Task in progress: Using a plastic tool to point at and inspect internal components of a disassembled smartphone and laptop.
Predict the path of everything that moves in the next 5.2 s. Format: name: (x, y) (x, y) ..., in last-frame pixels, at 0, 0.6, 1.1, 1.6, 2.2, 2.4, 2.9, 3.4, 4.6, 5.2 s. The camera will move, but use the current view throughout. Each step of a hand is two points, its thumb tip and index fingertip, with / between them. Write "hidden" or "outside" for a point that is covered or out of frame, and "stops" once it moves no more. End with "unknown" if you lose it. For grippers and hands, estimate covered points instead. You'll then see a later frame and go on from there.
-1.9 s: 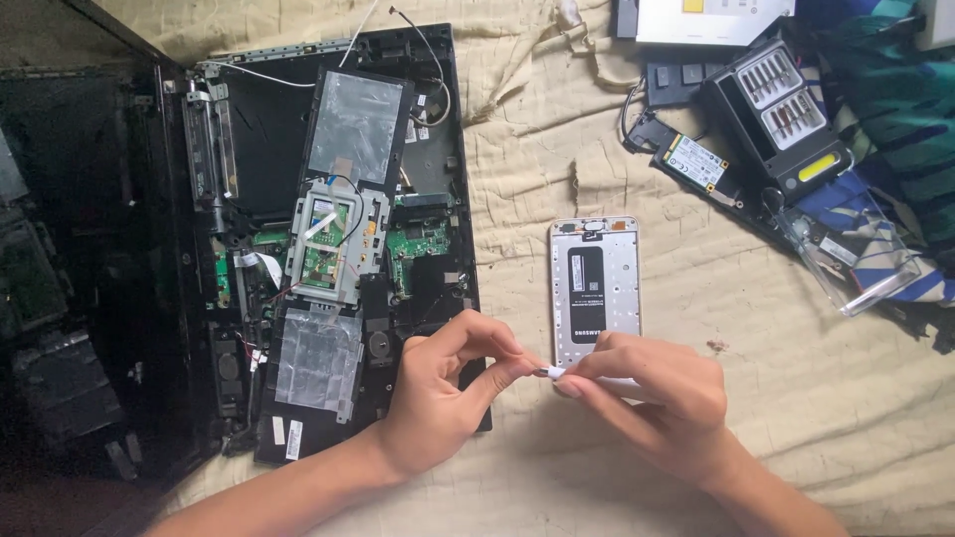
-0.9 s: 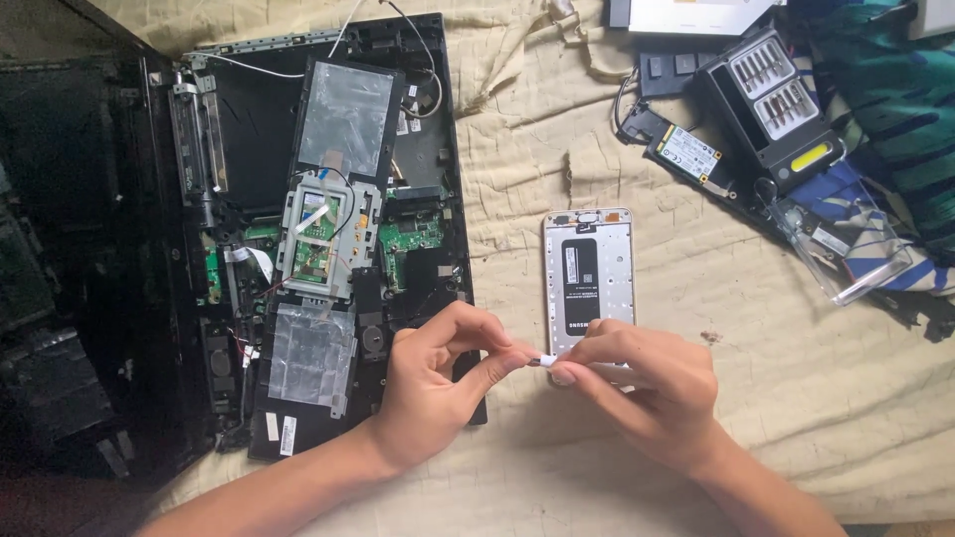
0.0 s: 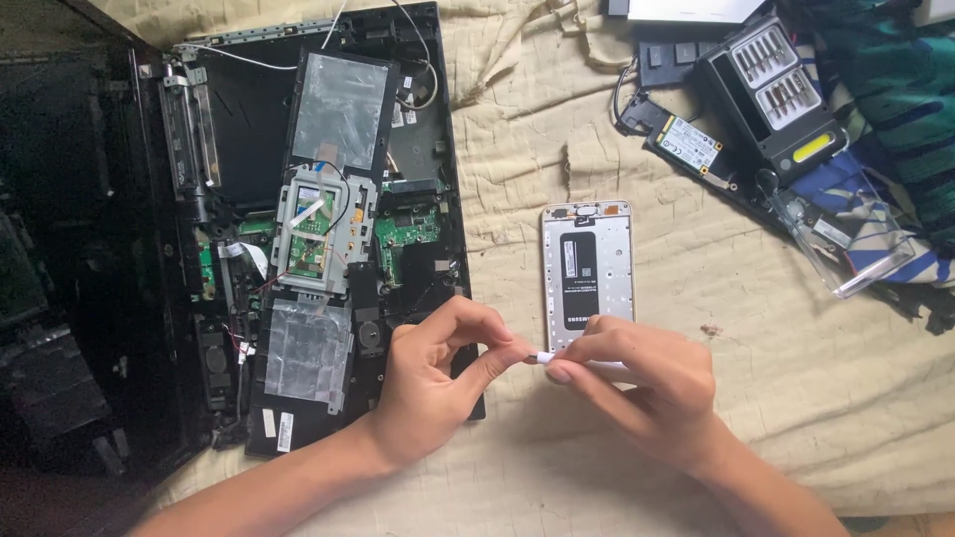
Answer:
white precision screwdriver: (600, 365) (599, 367) (598, 366) (605, 365) (606, 365) (605, 367) (603, 367) (603, 366) (715, 270) (692, 268)
left hand: (520, 359)/(507, 342) (521, 360)/(508, 344) (529, 377)/(509, 338) (526, 370)/(517, 341) (524, 371)/(519, 359) (523, 373)/(520, 359) (520, 370)/(525, 357) (523, 374)/(524, 359) (555, 408)/(570, 339) (535, 393)/(563, 336)
right hand: (555, 372)/(568, 365) (555, 372)/(564, 367) (554, 374)/(564, 370) (563, 372)/(574, 365) (564, 375)/(575, 369) (565, 377)/(574, 371) (563, 378)/(574, 368) (561, 377)/(572, 371) (663, 278)/(673, 256) (633, 270)/(645, 247)

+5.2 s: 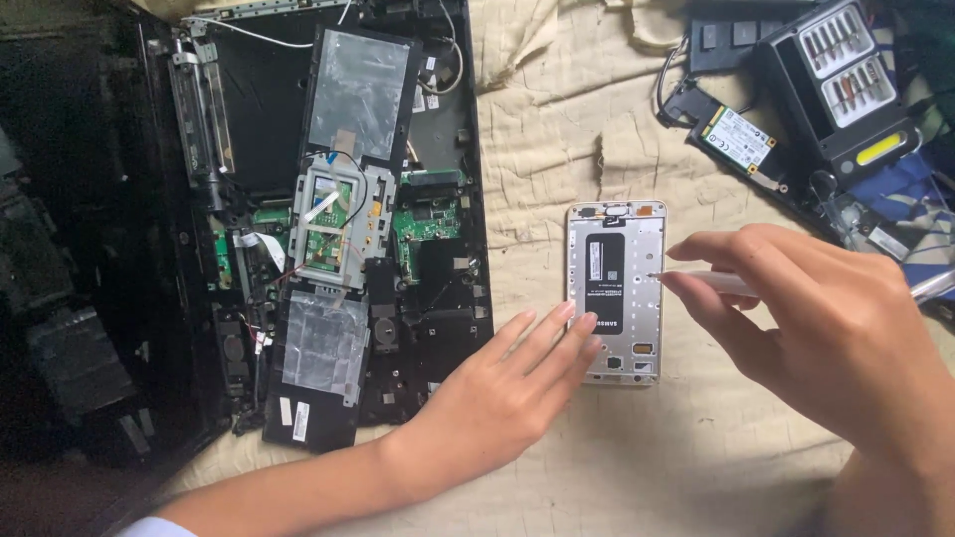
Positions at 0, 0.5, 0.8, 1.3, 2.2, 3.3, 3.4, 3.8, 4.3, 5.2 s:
white precision screwdriver: (746, 283) (705, 284) (699, 284) (661, 275) (630, 294) (631, 295) (636, 294) (642, 295) (650, 297) (650, 303)
left hand: (557, 394)/(591, 338) (562, 392)/(594, 340) (556, 400)/(590, 352) (607, 512)/(647, 475) (586, 486)/(622, 444) (588, 491)/(610, 456) (587, 491)/(609, 458) (588, 488)/(607, 461) (586, 491)/(608, 462) (587, 490)/(603, 468)
right hand: (678, 279)/(695, 256) (665, 268)/(675, 255) (675, 262)/(681, 259) (663, 272)/(667, 268) (659, 304)/(637, 271) (669, 325)/(645, 279) (671, 322)/(651, 286) (657, 330)/(646, 290) (648, 299)/(649, 246) (658, 322)/(645, 284)

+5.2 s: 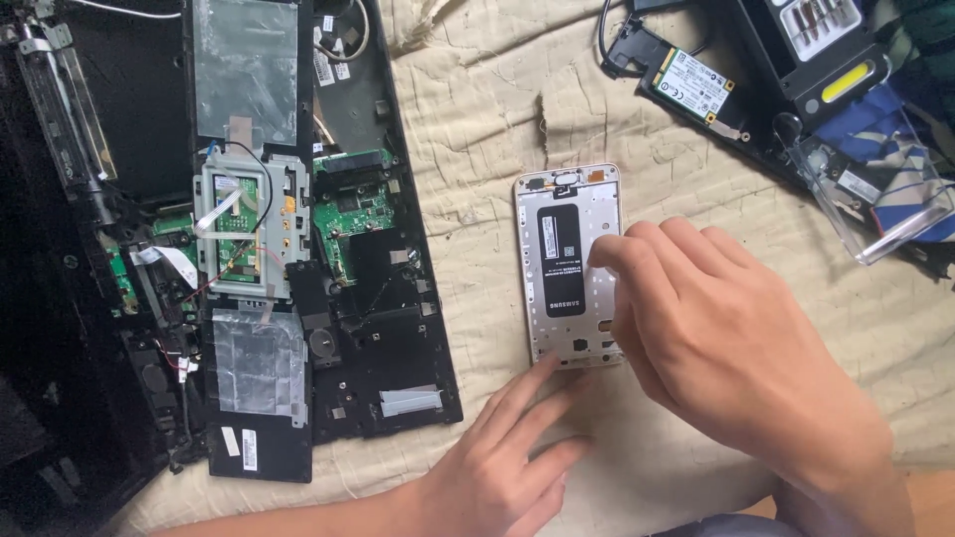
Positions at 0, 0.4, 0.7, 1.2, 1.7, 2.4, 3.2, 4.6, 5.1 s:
white precision screwdriver: (612, 270) (612, 253) (610, 267) (599, 248) (597, 255) (608, 263) (616, 258) (599, 258) (628, 259)
right hand: (622, 290)/(604, 250) (629, 267)/(628, 246) (622, 278)/(610, 253) (622, 251)/(622, 242) (629, 269)/(622, 252) (632, 287)/(607, 247) (617, 281)/(610, 238) (639, 300)/(615, 260) (626, 286)/(609, 234)

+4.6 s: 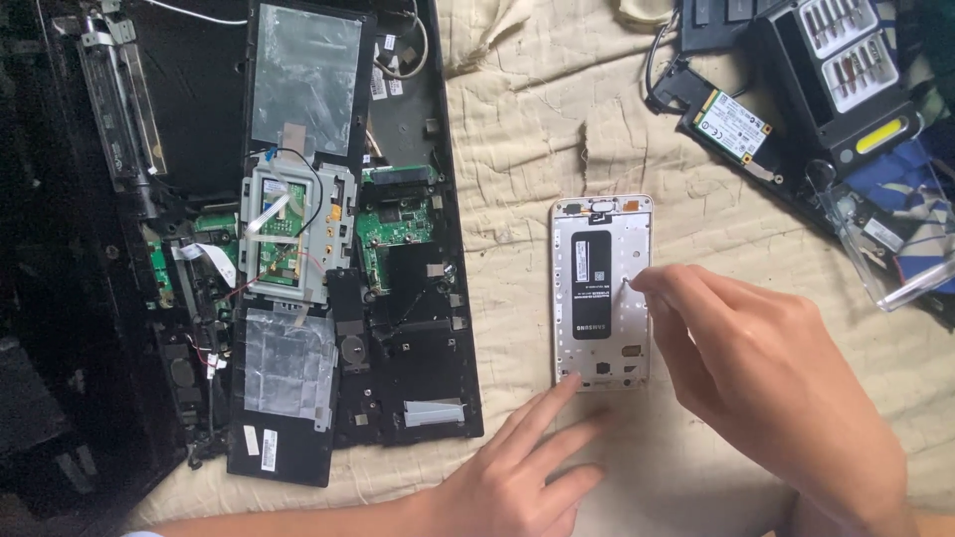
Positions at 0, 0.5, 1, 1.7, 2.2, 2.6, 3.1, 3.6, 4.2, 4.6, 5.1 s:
white precision screwdriver: (633, 283) (663, 287) (638, 276) (638, 284) (643, 282) (643, 286) (636, 279) (641, 282) stops
right hand: (671, 328)/(650, 287) (659, 313)/(646, 261) (655, 300)/(644, 267) (665, 301)/(655, 281) (657, 299)/(641, 255) (663, 303)/(646, 270) (656, 286)/(653, 260) (648, 296)/(647, 269) (666, 301)/(635, 266) (645, 282)/(639, 266) (659, 288)/(626, 256)

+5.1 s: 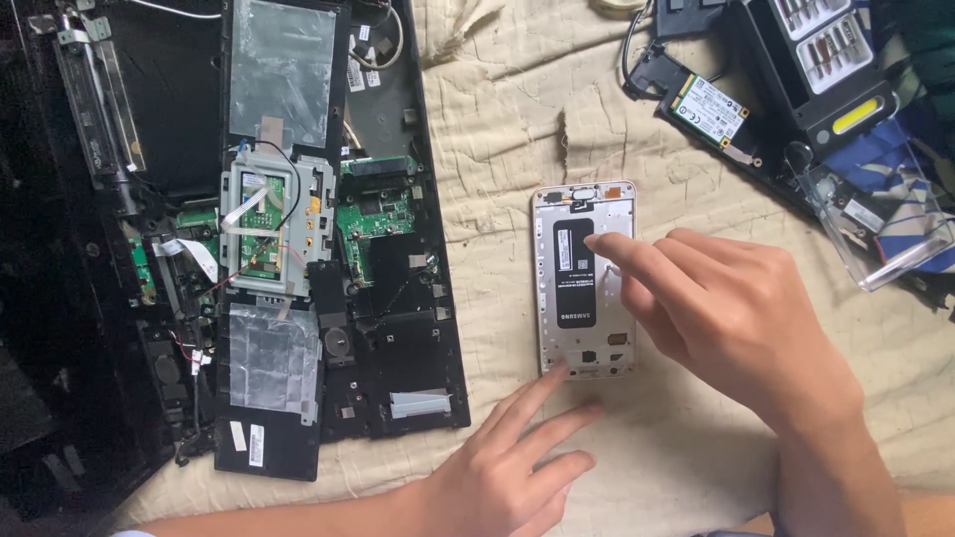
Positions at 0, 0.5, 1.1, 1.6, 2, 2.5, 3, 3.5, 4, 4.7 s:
right hand: (639, 270)/(605, 238) (637, 274)/(603, 237) (638, 274)/(601, 236) (639, 274)/(602, 235) (638, 280)/(601, 235) (640, 285)/(599, 233) (637, 285)/(593, 228) (637, 285)/(592, 224) (635, 287)/(600, 234) (638, 282)/(601, 236)

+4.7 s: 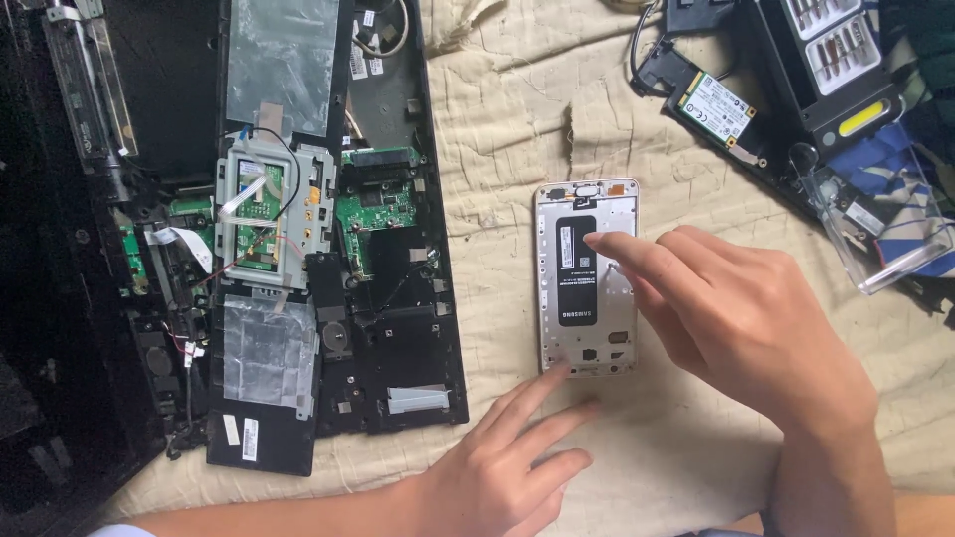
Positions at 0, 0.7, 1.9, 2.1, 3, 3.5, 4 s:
white precision screwdriver: (619, 270) (642, 273) (617, 268) (623, 262) (621, 272) stops
right hand: (643, 280)/(609, 232) (660, 283)/(628, 209) (648, 265)/(624, 237) (633, 264)/(625, 237) (652, 275)/(637, 252) (647, 301)/(643, 283) (653, 296)/(637, 281)

